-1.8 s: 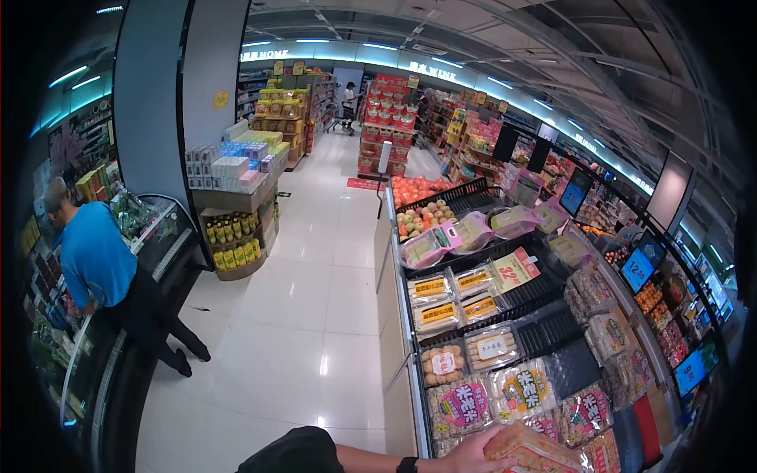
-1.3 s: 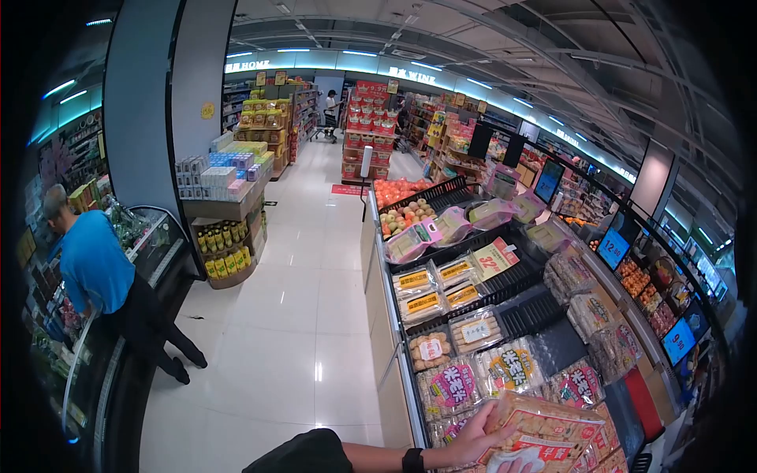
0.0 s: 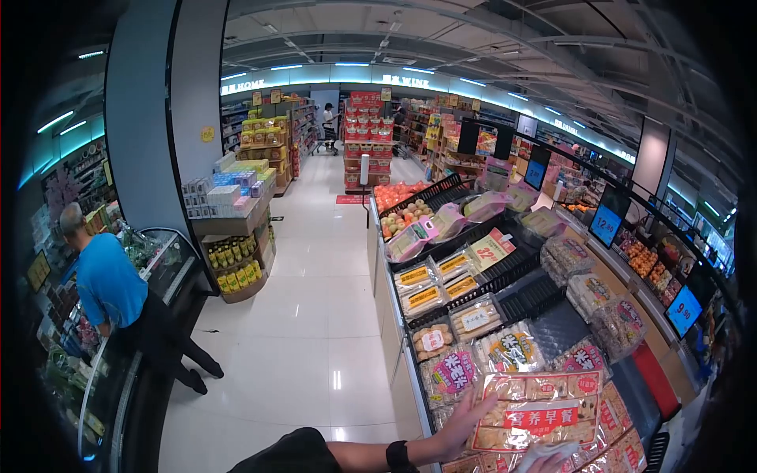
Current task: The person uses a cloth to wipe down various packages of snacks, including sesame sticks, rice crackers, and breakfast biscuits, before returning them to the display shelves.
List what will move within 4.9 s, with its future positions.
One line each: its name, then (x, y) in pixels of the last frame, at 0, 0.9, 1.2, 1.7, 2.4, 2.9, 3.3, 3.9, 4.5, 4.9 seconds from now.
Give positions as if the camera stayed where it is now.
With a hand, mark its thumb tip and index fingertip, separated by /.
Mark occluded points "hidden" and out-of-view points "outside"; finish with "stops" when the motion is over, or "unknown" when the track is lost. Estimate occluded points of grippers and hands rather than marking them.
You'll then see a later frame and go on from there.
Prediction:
white cleaning cloth: (546, 456) outside outside outside outside outside outside outside outside outside
red-label breakfast biscuit pack: (536, 413) (543, 447) (515, 442) (499, 462) outside outside outside (585, 463) (636, 397) (616, 411)
left hand: (495, 397)/(497, 389) (502, 422)/(516, 429) (493, 429)/(504, 444) (501, 425)/(513, 439) outside outside outside/(533, 470) (576, 457)/(577, 436) (639, 376)/(638, 371) (618, 392)/(619, 383)
right hand: (518, 466)/(536, 451) outside outside/(510, 466) (513, 470)/(545, 457) outside outside outside outside outside outside

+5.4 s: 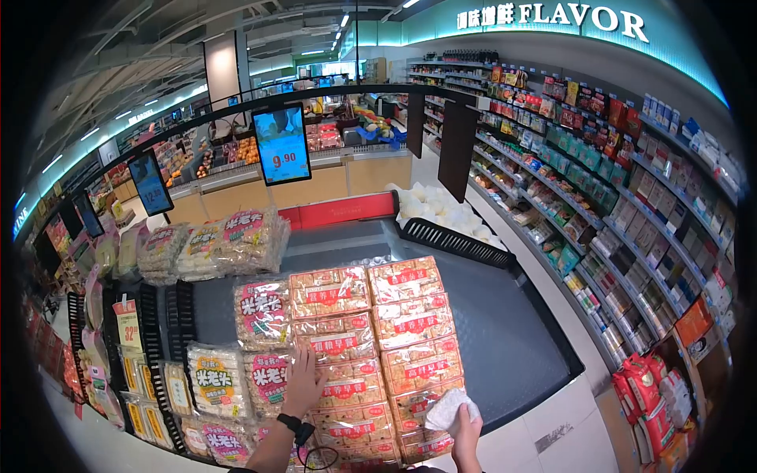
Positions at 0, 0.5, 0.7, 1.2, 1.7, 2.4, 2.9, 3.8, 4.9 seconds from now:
white cleaning cloth: (448, 410) (435, 421) (439, 417) (466, 347) (454, 304) (492, 294) (518, 327) (469, 398) (490, 390)
red-label breakfast biscuit pack: (414, 322) (414, 322) (414, 322) (414, 322) (420, 321) (444, 317) (478, 378) (471, 372) (460, 355)
left hand: (328, 376)/(312, 348) (349, 430)/(334, 410) (351, 428)/(336, 411) (402, 379)/(381, 372) (412, 319)/(385, 313) (421, 320)/(405, 315) (462, 387)/(441, 375) (446, 391)/(430, 384) (421, 394)/(415, 378)
right hand: (464, 405)/(459, 402) (450, 414)/(443, 411) (454, 408)/(443, 409) (476, 338)/(469, 341) (456, 307)/(447, 306) (481, 302)/(481, 286) (517, 331)/(518, 317) (472, 416)/(462, 392) (490, 408)/(481, 397)

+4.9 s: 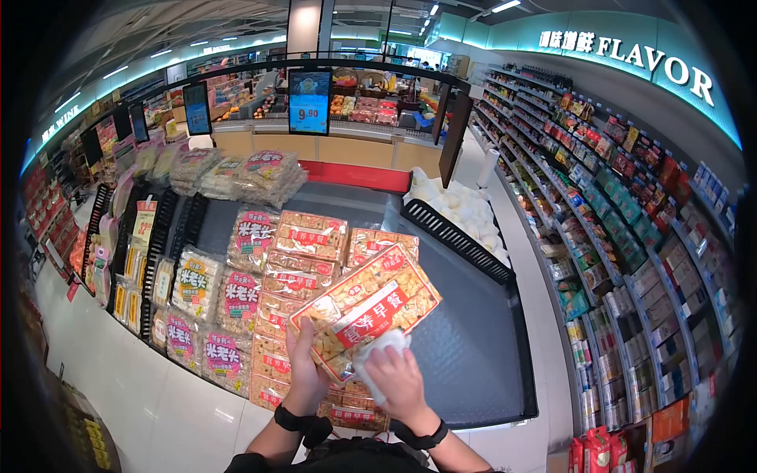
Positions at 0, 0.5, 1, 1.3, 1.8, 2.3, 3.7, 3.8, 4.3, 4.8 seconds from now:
white cleaning cloth: (380, 361) (347, 385) (379, 398) (481, 329) (398, 386) (464, 343) (420, 363) (419, 365) (412, 354) (420, 372)
red-label breakfast biscuit pack: (367, 313) (392, 315) (382, 339) (395, 343) (404, 330) (405, 354) (384, 298) stops
high-fiber breakfast biscuit pack: (367, 333) (367, 333) (367, 333) (367, 333) (367, 333) (367, 333) (367, 333) (367, 333) (373, 333) (359, 357)
left hand: (304, 320)/(313, 310) (324, 326)/(362, 325) (306, 327)/(338, 314) (330, 327)/(361, 317) (340, 322)/(370, 317) (364, 334)/(362, 324) (356, 343)/(346, 321) (348, 354)/(333, 333) (348, 334)/(339, 336) (326, 355)/(326, 344)
right hand: (376, 381)/(364, 359) (347, 402)/(326, 395) (390, 370)/(385, 352) (491, 346)/(456, 322) (413, 364)/(386, 357) (463, 347)/(461, 331) (417, 359)/(415, 356) (417, 361)/(413, 358) (414, 349)/(414, 345) (430, 366)/(429, 355)

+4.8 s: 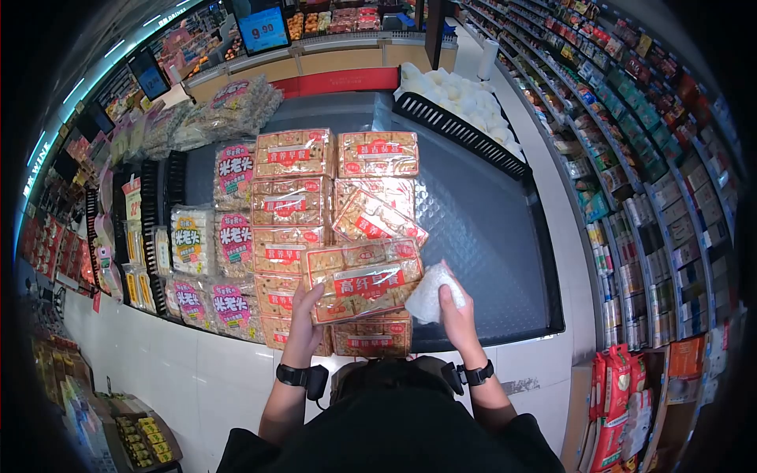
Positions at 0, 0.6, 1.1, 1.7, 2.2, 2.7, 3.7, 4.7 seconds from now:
white cleaning cloth: (432, 293) (361, 304) (359, 281) (458, 279) (353, 307) (384, 299) (420, 306) (353, 317)
high-fiber breakfast biscuit pack: (363, 280) (359, 270) (389, 267) (370, 277) (291, 251) (334, 276) (335, 281) (375, 302)
left hand: (319, 288)/(320, 274) (322, 290)/(310, 268) (341, 278)/(336, 263) (315, 289)/(307, 262) (322, 276)/(349, 266) (355, 297)/(366, 286) (300, 280)/(329, 262) (371, 321)/(351, 283)
right hand: (442, 286)/(441, 271) (371, 329)/(353, 295) (361, 302)/(355, 267) (458, 259)/(434, 249) (352, 341)/(344, 293) (374, 305)/(375, 255) (405, 328)/(394, 279) (354, 336)/(341, 312)

